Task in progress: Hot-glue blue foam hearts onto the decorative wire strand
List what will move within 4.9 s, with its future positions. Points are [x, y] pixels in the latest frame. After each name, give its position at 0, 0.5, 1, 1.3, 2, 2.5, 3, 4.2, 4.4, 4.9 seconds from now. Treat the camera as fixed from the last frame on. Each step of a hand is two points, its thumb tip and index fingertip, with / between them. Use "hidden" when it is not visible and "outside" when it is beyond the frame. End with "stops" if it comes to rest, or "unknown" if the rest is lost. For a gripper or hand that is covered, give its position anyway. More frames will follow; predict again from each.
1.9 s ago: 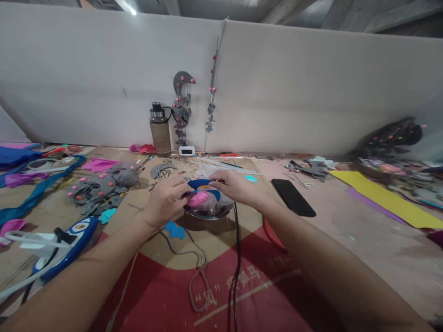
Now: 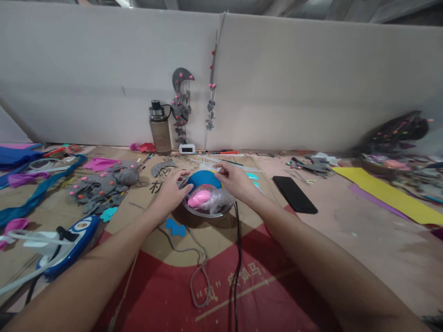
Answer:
metal bowl with plastic bag of craft supplies: [208, 202] [208, 202] [208, 202] [203, 191] [228, 164] [254, 156] [245, 156] [247, 160] stops
stack of blue, orange and yellow foam pieces: [204, 179] [203, 186] [201, 187] [196, 177] [223, 153] [250, 147] [242, 149] stops
left hand: [191, 184]/[191, 174] [187, 188]/[188, 179] [185, 193]/[189, 180] [180, 185]/[180, 170] [182, 172]/[177, 165] [177, 178]/[178, 177] [179, 180]/[182, 179] [213, 213]/[207, 215] stops
right hand: [217, 175]/[212, 168] [217, 184]/[208, 180] [219, 180]/[221, 169] [221, 201]/[224, 180] [240, 172]/[232, 169] [256, 159]/[254, 157] [246, 160]/[246, 155] [211, 210]/[207, 198] stops

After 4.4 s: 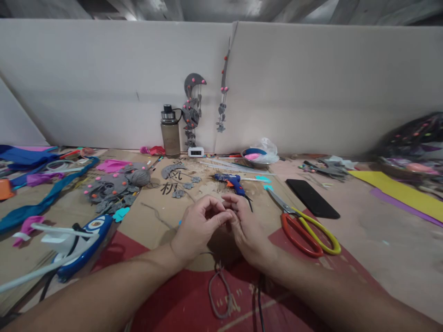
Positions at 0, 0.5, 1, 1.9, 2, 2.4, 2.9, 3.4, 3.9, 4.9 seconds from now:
blue foam heart: [183, 224] [183, 224] [183, 224] [183, 224] [183, 224] [183, 224] [183, 224] [183, 224] [183, 224] [213, 214]
left hand: [231, 213]/[223, 214] [234, 214]/[225, 214] [236, 214]/[227, 217] [220, 191]/[225, 202] [221, 192]/[223, 202] [224, 208]/[218, 212] [220, 192]/[220, 205] [230, 203]/[225, 207] [205, 187]/[199, 194] [191, 224]/[191, 223]
right hand: [227, 210]/[222, 197] [228, 210]/[223, 198] [227, 210]/[224, 198] [224, 195]/[216, 196] [221, 193]/[214, 194] [221, 207]/[217, 195] [228, 200]/[221, 196] [224, 202]/[219, 199] [210, 222]/[206, 219] [213, 214]/[215, 213]

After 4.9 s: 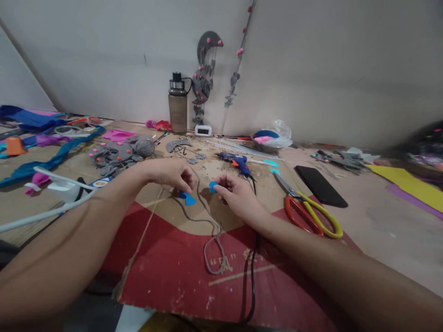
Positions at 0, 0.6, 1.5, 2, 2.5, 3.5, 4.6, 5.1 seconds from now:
gray cord strand: [214, 231] [214, 231] [213, 229] [220, 206] [211, 202] [217, 205] [175, 175] [208, 197]
blue foam heart: [213, 187] [216, 169] [177, 133] [188, 150] [182, 127] [158, 111] hidden [173, 119]
left hand: [190, 193]/[190, 192] [216, 170]/[210, 171] [178, 137]/[177, 134] [189, 153]/[186, 153] [182, 131]/[187, 130] [157, 108]/[159, 109] unknown
right hand: [213, 186]/[215, 186] [218, 176]/[220, 178] [203, 194]/[209, 194] [223, 170]/[225, 172] [211, 192]/[206, 192] [214, 182]/[205, 182] [170, 202]/[175, 199] [198, 174]/[196, 172]

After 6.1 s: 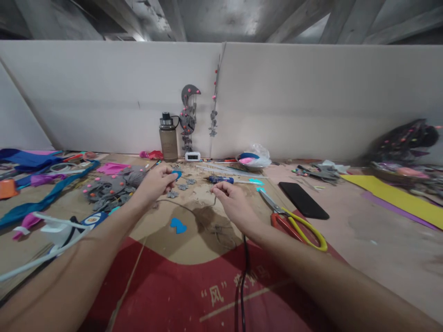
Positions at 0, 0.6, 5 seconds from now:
gray cord strand: [213, 214] [212, 200] [214, 223]
blue foam heart: [177, 173] [202, 193] [198, 190]
left hand: [180, 176]/[175, 179] [205, 195]/[201, 197] [202, 190]/[197, 194]
right hand: [214, 187]/[211, 193] [216, 188]/[210, 189] [286, 194]/[313, 194]

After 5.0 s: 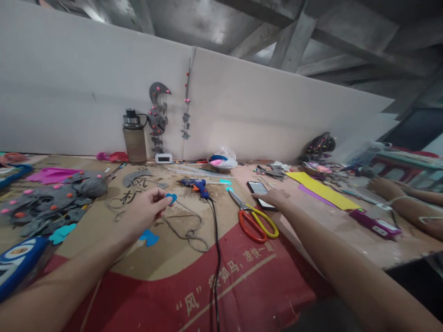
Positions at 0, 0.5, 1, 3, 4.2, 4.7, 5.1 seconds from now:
gray cord strand: [188, 231] [186, 232] [183, 234] [184, 233] [178, 215] [175, 222] [180, 225]
blue foam heart: [171, 198] [171, 200] [166, 196] [166, 195] [155, 190] [161, 190] [167, 192]
left hand: [175, 198]/[170, 202] [175, 199]/[170, 204] [170, 196]/[165, 201] [170, 194]/[166, 199] [158, 187]/[151, 193] [165, 190]/[157, 196] [171, 193]/[165, 196]

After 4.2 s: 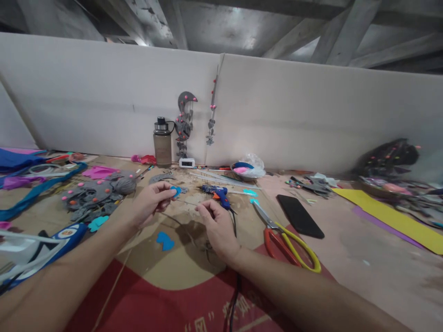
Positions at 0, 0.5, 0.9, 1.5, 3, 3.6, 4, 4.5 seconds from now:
gray cord strand: [196, 221] [192, 228] [197, 232] [196, 236] [208, 245] stops
blue foam heart: [176, 192] [181, 193] [186, 196] [189, 200] [187, 202] [190, 209] stops
left hand: [178, 190]/[172, 194] [184, 193]/[177, 198] [190, 197]/[184, 200] [191, 201]/[188, 204] [191, 205]/[189, 209] [195, 210]/[191, 212] stops
right hand: [199, 205]/[198, 214] [201, 201]/[199, 194] [179, 211]/[184, 202] [178, 219]/[183, 210] [195, 206]/[193, 207] [195, 205]/[194, 209] [199, 203]/[198, 206] [195, 205]/[196, 208]

